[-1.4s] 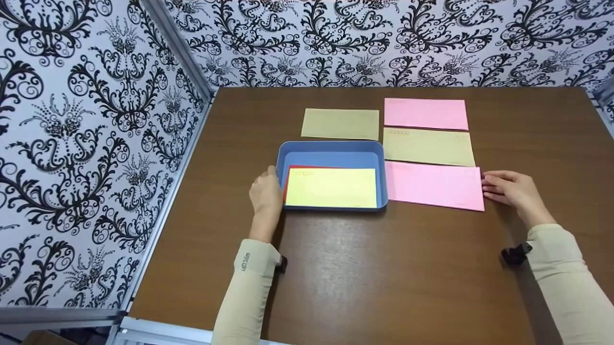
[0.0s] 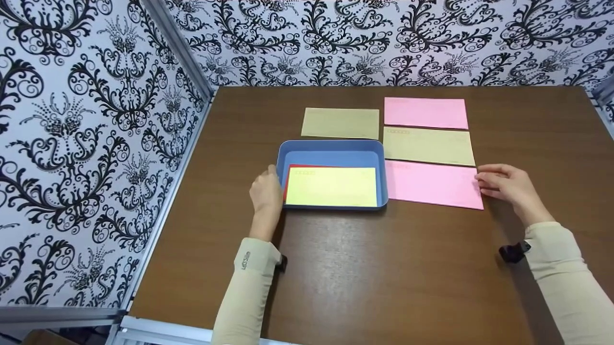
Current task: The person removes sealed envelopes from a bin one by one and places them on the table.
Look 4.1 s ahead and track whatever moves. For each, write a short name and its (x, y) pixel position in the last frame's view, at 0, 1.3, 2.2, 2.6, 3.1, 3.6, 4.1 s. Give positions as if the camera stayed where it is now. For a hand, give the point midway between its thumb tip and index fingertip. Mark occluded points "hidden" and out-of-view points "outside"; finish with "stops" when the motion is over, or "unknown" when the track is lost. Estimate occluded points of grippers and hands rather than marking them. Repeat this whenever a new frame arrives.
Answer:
right hand: (480, 175) (461, 171) (432, 168) (416, 170) (400, 175) (386, 171) (377, 166)

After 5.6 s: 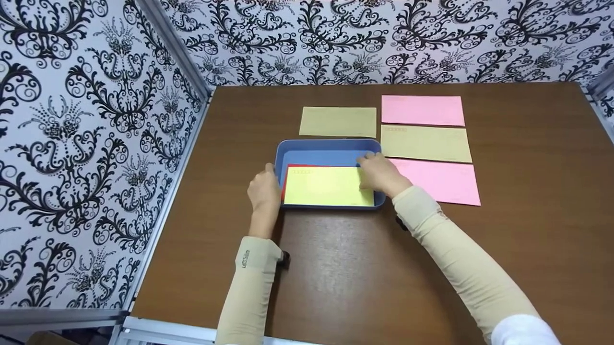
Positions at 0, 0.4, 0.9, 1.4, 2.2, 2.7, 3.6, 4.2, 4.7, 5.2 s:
yellow envelope: (329, 186) (329, 186) (329, 185) (329, 187) (328, 186) (328, 187) (328, 188) (330, 185) (336, 176) (349, 167)
right hand: (362, 177) (364, 179) (365, 176) (368, 171) (368, 170) (370, 176) (377, 189) (379, 183) (386, 174) (400, 169)

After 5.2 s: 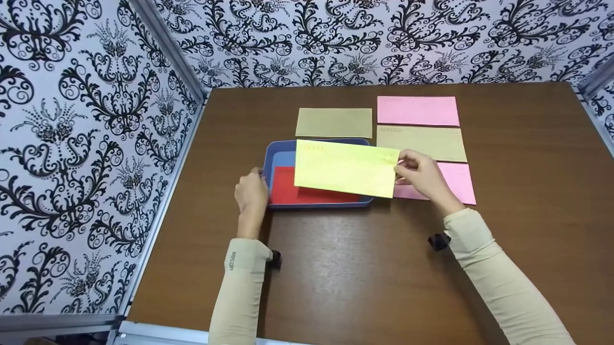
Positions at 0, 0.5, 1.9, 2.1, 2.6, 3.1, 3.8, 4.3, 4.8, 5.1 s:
yellow envelope: (345, 168) (358, 167) (400, 181) (405, 184) (413, 195) (418, 206) (425, 218) (429, 225) stops
blue plastic bin: (318, 173) (308, 173) (292, 174) stops
left hand: (264, 176) (254, 176) (240, 177) unknown
right hand: (397, 169) (409, 169) (453, 185) (458, 189) (467, 198) (472, 208) (477, 219) (480, 226) stops

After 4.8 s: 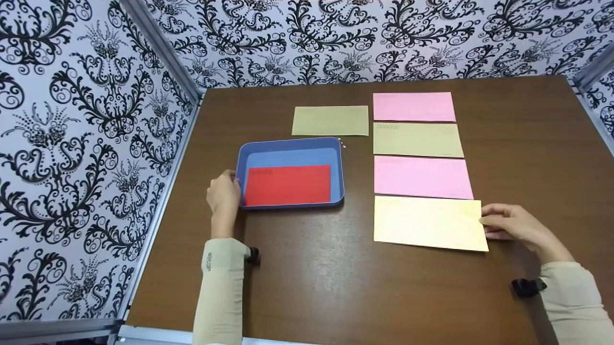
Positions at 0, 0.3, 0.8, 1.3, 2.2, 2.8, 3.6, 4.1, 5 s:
right hand: (479, 222) (478, 222) (477, 220) (481, 221) (484, 219) (479, 209) (455, 198) (442, 194) (409, 191)

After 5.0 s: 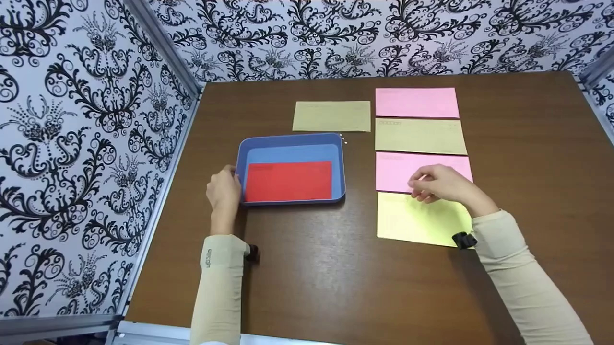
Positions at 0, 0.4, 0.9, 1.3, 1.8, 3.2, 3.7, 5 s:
right hand: (411, 188) (401, 185) (392, 184) (387, 184) (381, 185) (358, 178) (342, 176) (313, 174)

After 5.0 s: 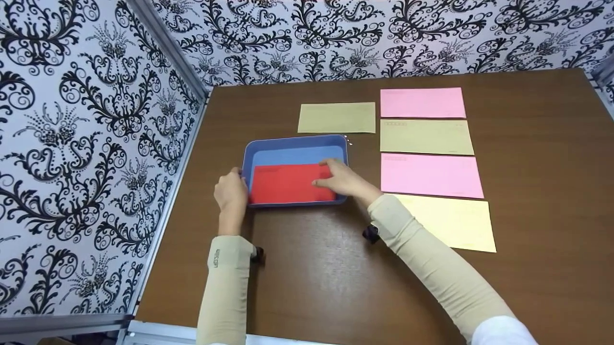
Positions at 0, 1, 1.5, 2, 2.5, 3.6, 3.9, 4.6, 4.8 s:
red envelope: (294, 183) (292, 180) (291, 180) (294, 167) (301, 163) (311, 153) (315, 146) (329, 137) (334, 137)
blue plastic bin: (296, 171) (296, 171) (296, 171) (296, 171) (296, 171) (294, 175) (294, 178) (286, 191) (282, 193)
left hand: (244, 177) (244, 177) (244, 177) (244, 177) (244, 176) (243, 177) (241, 179) (231, 179) (229, 176)
right hand: (318, 175) (329, 166) (329, 175) (337, 168) (343, 164) (356, 154) (360, 149) (373, 143) (377, 142)

